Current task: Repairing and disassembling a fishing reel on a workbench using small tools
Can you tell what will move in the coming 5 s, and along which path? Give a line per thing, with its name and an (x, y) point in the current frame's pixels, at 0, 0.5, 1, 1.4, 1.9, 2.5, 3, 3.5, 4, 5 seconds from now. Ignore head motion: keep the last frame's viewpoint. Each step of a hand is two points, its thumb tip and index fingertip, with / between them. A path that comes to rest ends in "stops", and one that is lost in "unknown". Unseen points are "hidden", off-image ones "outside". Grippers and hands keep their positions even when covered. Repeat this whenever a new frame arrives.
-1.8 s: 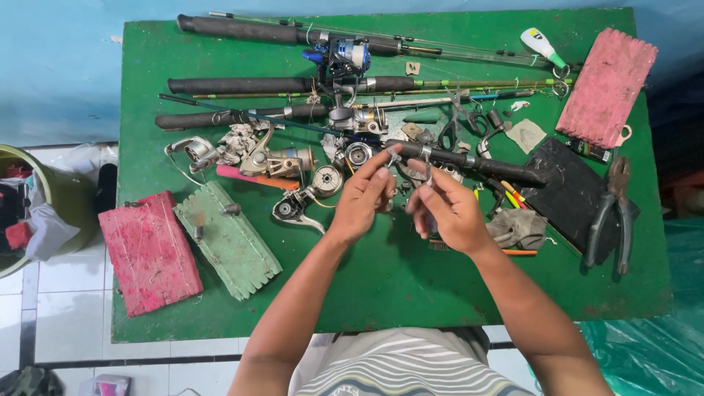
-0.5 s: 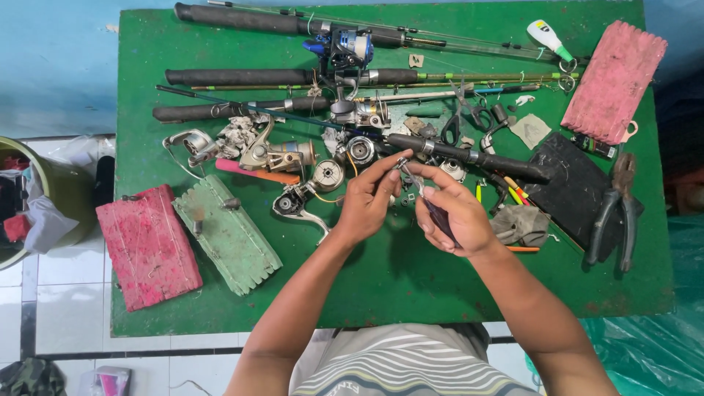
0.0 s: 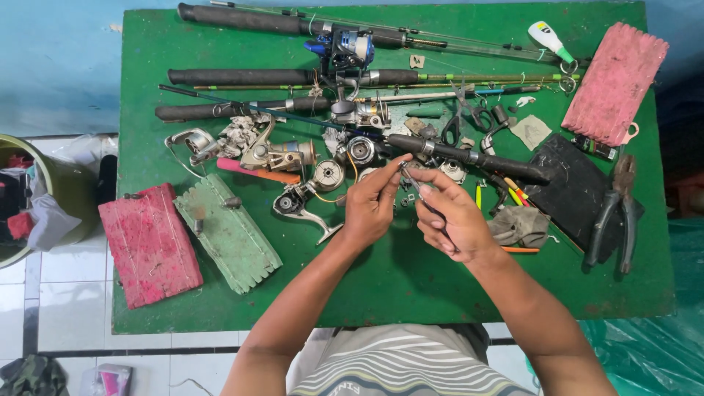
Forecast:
dark-handled screwdriver: (430, 206) (430, 192) (429, 190) (420, 188) (423, 190) (420, 194) (428, 196) (428, 200) (424, 200) (419, 195)
right hand: (427, 189)/(410, 174) (423, 191)/(411, 171) (434, 195)/(418, 163) (428, 189)/(410, 169) (422, 191)/(405, 167) (426, 197)/(405, 176) (424, 198)/(408, 178) (427, 196)/(411, 180) (420, 193)/(410, 190) (425, 189)/(408, 167)

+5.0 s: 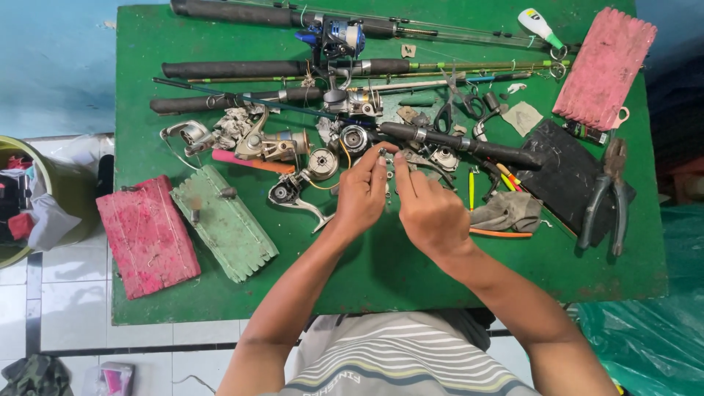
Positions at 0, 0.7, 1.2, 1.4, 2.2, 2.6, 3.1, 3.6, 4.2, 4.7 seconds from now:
small metal reel part: (385, 155) (364, 143) (373, 149) (373, 148) (381, 154) (380, 155) (383, 156) (381, 158) (383, 155) (364, 143)
dark-handled screwdriver: (409, 181) (395, 166) (410, 174) (402, 185) (415, 198) (415, 196) (419, 197) (414, 193) (406, 186) (401, 174)
left hand: (378, 163)/(397, 150) (361, 152)/(381, 136) (369, 157)/(385, 138) (369, 156)/(384, 138) (375, 165)/(391, 143) (376, 166)/(394, 153) (377, 164)/(393, 139) (377, 165)/(393, 151) (379, 164)/(395, 150) (363, 154)/(383, 138)
right hand: (415, 175)/(398, 154) (397, 159)/(381, 141) (409, 178)/(400, 137) (404, 189)/(386, 156) (412, 189)/(389, 160) (413, 189)/(391, 162) (415, 187)/(392, 164) (409, 183)/(390, 164) (403, 183)/(390, 163) (405, 180)/(388, 154)

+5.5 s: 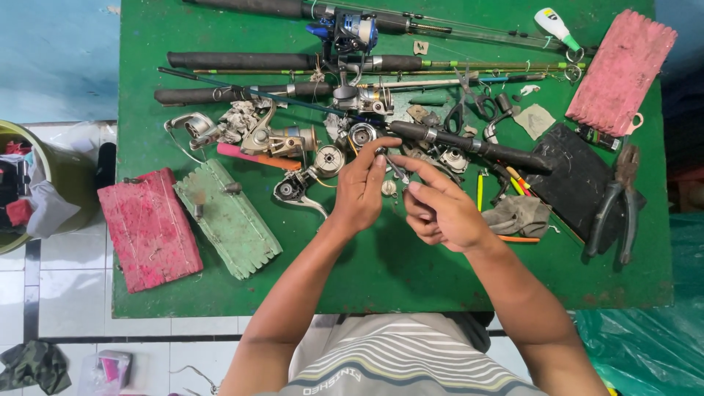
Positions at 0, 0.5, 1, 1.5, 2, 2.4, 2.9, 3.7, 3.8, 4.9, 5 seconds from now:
small metal reel part: (382, 152) (385, 153) (381, 151) (380, 149) (375, 149) (374, 148) (379, 149) (395, 158) (405, 167) (384, 149) (380, 147)
dark-handled screwdriver: (412, 189) (413, 189) (410, 180) (405, 180) (415, 180) (407, 182) (409, 185) (430, 172) (433, 172) (424, 172) (415, 175)
left hand: (377, 159)/(398, 141) (379, 163)/(395, 148) (376, 158)/(393, 144) (375, 156)/(394, 146) (368, 157)/(391, 143) (371, 156)/(393, 142) (374, 156)/(397, 143) (390, 162)/(404, 170) (399, 171)/(402, 190) (381, 157)/(395, 159) (376, 151)/(392, 150)
right hand: (415, 187)/(395, 157) (413, 186)/(396, 161) (405, 180)/(386, 160) (417, 182)/(381, 155) (421, 185)/(407, 160) (399, 187)/(391, 158) (401, 186)/(391, 163) (416, 169)/(415, 148) (418, 173)/(416, 150) (427, 170)/(409, 148) (419, 178)/(407, 148)

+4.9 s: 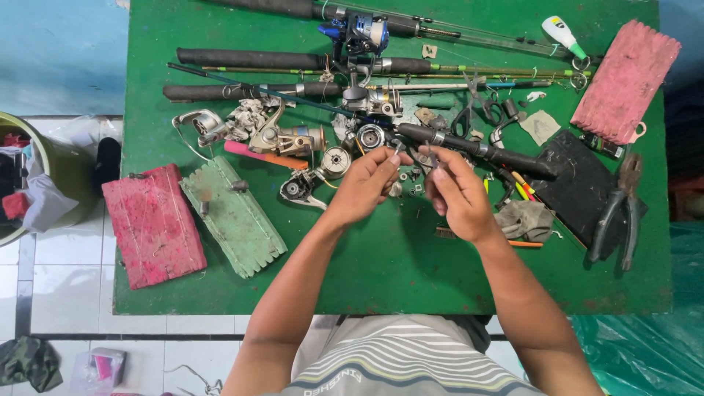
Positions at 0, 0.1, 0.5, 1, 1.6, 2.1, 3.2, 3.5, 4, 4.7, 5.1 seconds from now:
dark-handled screwdriver: (437, 174) (428, 176) (425, 184) (422, 188) (427, 193) (427, 193) (422, 186) (425, 179) (420, 186) (422, 196) (422, 198)
left hand: (394, 158)/(407, 160) (390, 152)/(405, 151) (394, 158)/(408, 141) (395, 155)/(411, 141) (399, 162)/(418, 142) (399, 165)/(418, 150) (391, 162)/(410, 150) (388, 155)/(407, 137) (395, 158)/(415, 144) (390, 166)/(414, 147) (389, 166)/(413, 150)
right hand: (440, 172)/(423, 150) (432, 179)/(421, 149) (422, 188)/(409, 157) (427, 184)/(410, 157) (431, 185)/(413, 156) (426, 183)/(413, 168) (421, 178)/(402, 159) (428, 184)/(416, 154) (422, 194)/(409, 162) (424, 195)/(406, 159) (426, 194)/(403, 165)

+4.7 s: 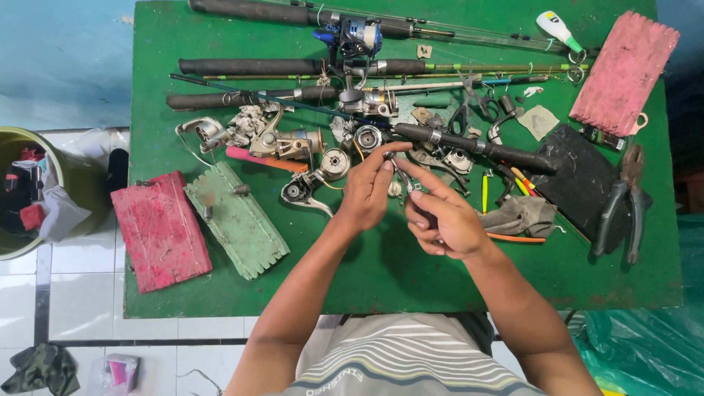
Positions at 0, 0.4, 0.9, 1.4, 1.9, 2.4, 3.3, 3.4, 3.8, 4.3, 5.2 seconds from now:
small metal reel part: (388, 156) (388, 159) (386, 169) (383, 165) (380, 159) (382, 153) (374, 150) (376, 151) stops
dark-handled screwdriver: (416, 196) (415, 197) (410, 207) (408, 195) (405, 190) (409, 180) (406, 181) (407, 186) (410, 190) (414, 188) (410, 180)
left hand: (383, 167)/(406, 148) (382, 168)/(404, 151) (378, 166)/(404, 167) (372, 161)/(393, 164) (369, 157)/(395, 160) (368, 152)/(401, 141) (375, 157)/(394, 135) (374, 158)/(395, 136) (378, 165)/(398, 153) (381, 166)/(401, 157) (377, 161)/(398, 142)
right hand: (417, 195)/(398, 160) (419, 193)/(396, 166) (410, 198)/(394, 183) (403, 189)/(389, 173) (415, 191)/(384, 163) (408, 181)/(395, 159) (408, 182)/(388, 157) (408, 184)/(388, 157) (412, 187)/(392, 164) (411, 186)/(387, 164) (417, 187)/(393, 160)

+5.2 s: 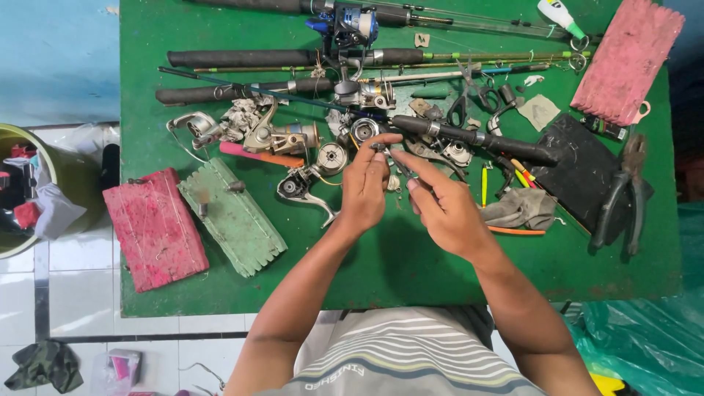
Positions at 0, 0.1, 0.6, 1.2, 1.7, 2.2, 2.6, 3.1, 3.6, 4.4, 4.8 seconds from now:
dark-handled screwdriver: (411, 177) (412, 178) (413, 179) (417, 184) (428, 191) (421, 185) (417, 182) (426, 177) (423, 175) (415, 183) (417, 194)
left hand: (377, 157)/(398, 137) (379, 158)/(401, 138) (378, 159)/(401, 138) (387, 169)/(405, 153) (387, 165)/(409, 147) (386, 166)/(400, 158) (385, 168)/(399, 161) (393, 166)/(412, 155) (390, 159)/(409, 145) (388, 158)/(404, 141) (390, 161)/(392, 152)
right hand: (418, 184)/(393, 156) (419, 185)/(395, 156) (417, 186)/(393, 158) (417, 185)/(401, 166) (421, 181)/(404, 156) (415, 179)/(402, 163) (412, 181)/(394, 168) (427, 182)/(405, 160) (428, 184)/(412, 147) (419, 185)/(403, 160) (421, 183)/(403, 161)

